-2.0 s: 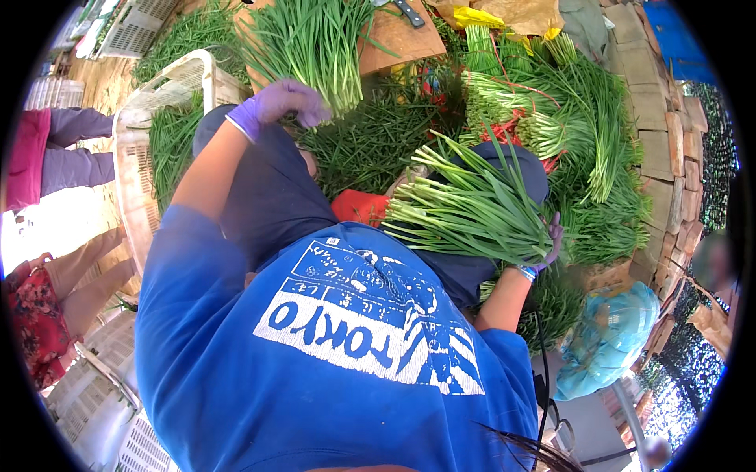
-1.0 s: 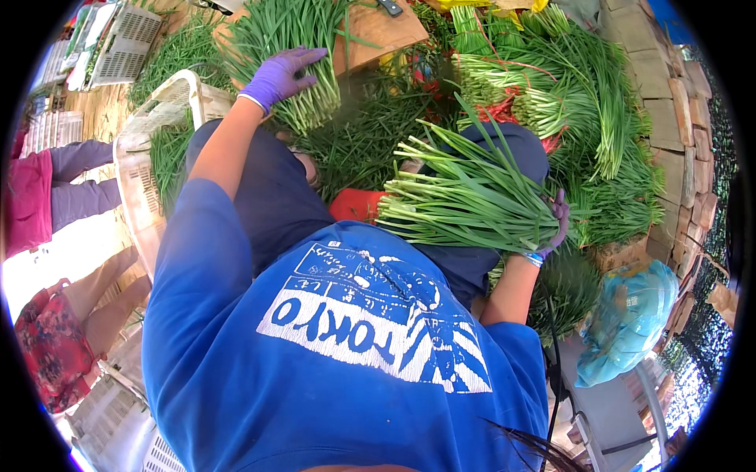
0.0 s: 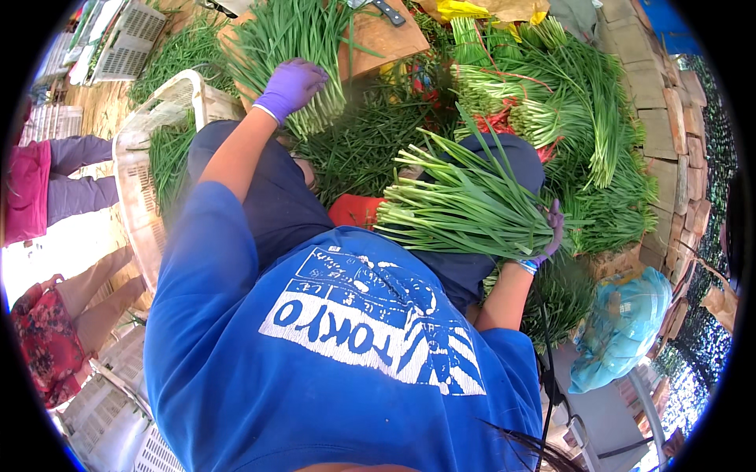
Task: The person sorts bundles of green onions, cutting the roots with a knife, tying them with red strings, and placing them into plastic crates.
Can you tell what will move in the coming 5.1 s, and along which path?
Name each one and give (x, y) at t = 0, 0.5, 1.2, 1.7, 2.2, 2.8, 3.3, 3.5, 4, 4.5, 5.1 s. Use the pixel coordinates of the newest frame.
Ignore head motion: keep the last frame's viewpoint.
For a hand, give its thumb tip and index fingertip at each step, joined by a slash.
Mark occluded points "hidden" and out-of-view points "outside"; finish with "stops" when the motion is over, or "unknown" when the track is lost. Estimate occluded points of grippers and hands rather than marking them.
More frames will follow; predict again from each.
left hand: (320, 85)/(324, 78) (305, 69)/(313, 68) (333, 87)/(320, 92) (321, 80)/(310, 89) (313, 85)/(309, 90) (307, 65)/(318, 62) (317, 77)/(328, 87) (312, 186)/(315, 192) (375, 119)/(382, 112) (352, 116)/(364, 100) (337, 79)/(333, 71)

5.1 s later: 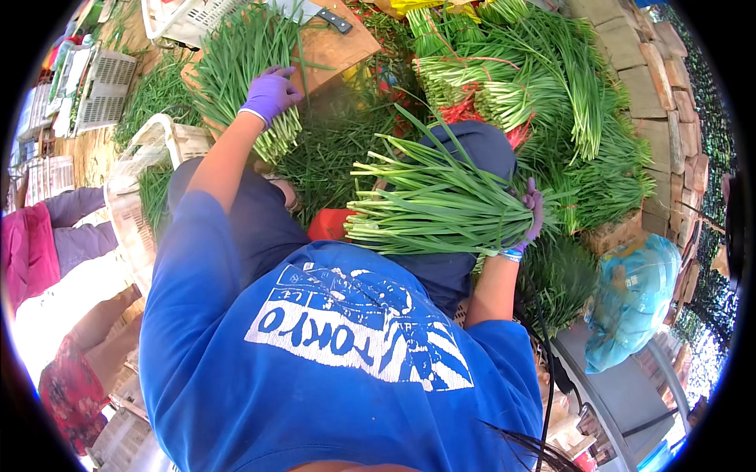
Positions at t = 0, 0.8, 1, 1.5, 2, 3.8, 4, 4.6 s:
bunch of green onions: (443, 201) (448, 199) (447, 199) (448, 193) (449, 189) (517, 208) (529, 214) (530, 201)
left hand: (298, 97)/(293, 89) (301, 168)/(320, 162) (272, 147)/(273, 141) (269, 101)/(261, 108) (296, 116)/(306, 104) unknown
right hand: (543, 196)/(533, 182) (545, 195)/(536, 182) (546, 189)/(535, 177) (549, 190)/(538, 177) (549, 186)/(536, 172) (535, 225)/(523, 211) (495, 224)/(492, 223) (500, 212)/(499, 204)

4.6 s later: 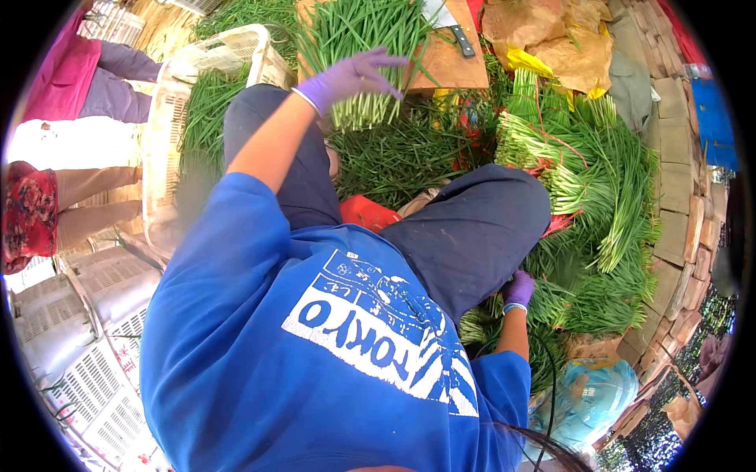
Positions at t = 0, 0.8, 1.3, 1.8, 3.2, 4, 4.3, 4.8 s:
bunch of green onions: (537, 283) (547, 286) (540, 295) (533, 295) (533, 295) (565, 316) (642, 327) (626, 163)
left hand: (383, 87)/(393, 91) (313, 151)/(362, 122) (340, 100)/(352, 72) (341, 100)/(343, 88) (349, 102)/(342, 102) (350, 62)/(360, 68) (339, 54)/(349, 55) (328, 63)/(334, 69)
right hand: (507, 280)/(510, 273) (507, 281)/(512, 275) (499, 281)/(504, 276) (494, 280)/(500, 276) (490, 288)/(499, 282) (601, 331)/(600, 327) (692, 365)/(703, 355) (652, 232)/(652, 226)

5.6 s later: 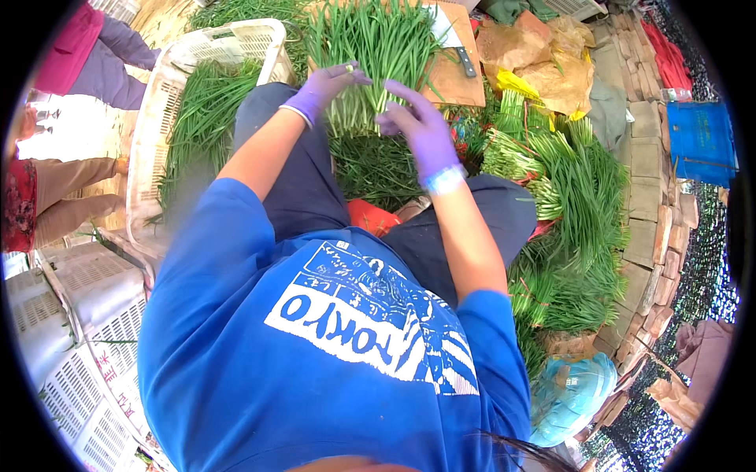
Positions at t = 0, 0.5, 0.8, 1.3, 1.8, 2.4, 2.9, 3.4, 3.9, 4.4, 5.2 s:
few green onion stalks: hidden hidden hidden (343, 151) (354, 168) (426, 203) (477, 198) (416, 173) (249, 72) hidden hidden
left hand: (356, 77)/(361, 76) (377, 89)/(378, 88) (361, 84)/(354, 74) (349, 152)/(364, 153) (359, 160)/(371, 158) (249, 55)/(267, 41) (293, 51)/(331, 50) (428, 147)/(443, 151) (248, 45)/(272, 29) (369, 80)/(361, 74) (375, 100)/(341, 66)
right hand: (396, 109)/(394, 93) (371, 100)/(365, 91) (379, 88)/(372, 88) (341, 185)/(338, 176) (355, 215)/(339, 204) (419, 263)/(412, 254) (483, 216)/(471, 212) (417, 217)/(405, 215) (460, 228)/(465, 212) (395, 134)/(397, 128) (426, 113)/(423, 110)

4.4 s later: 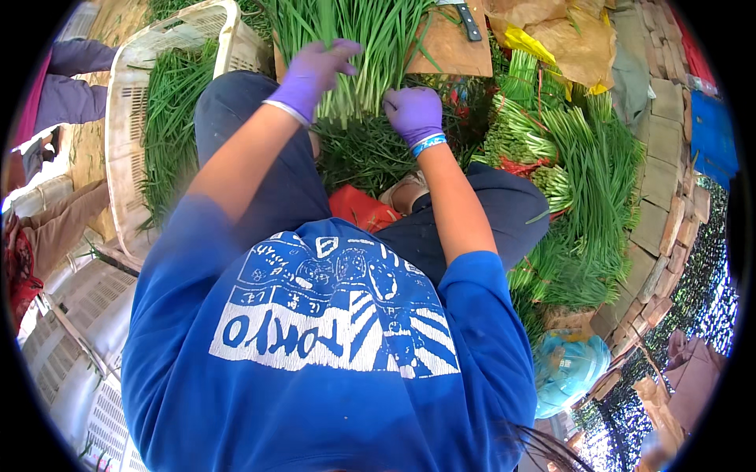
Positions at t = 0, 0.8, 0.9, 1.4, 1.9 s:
large loose bunch of green onions: (352, 47) (352, 47) (352, 47) (354, 28) outside
left hand: (357, 52)/(348, 41) (366, 72)/(322, 33) (353, 65)/(310, 28) (339, 40)/(286, 56) (358, 37)/(314, 41)
right hand: (392, 107)/(395, 99) (430, 85)/(426, 78) (429, 64)/(420, 65) (382, 43)/(415, 52) (375, 35)/(393, 44)

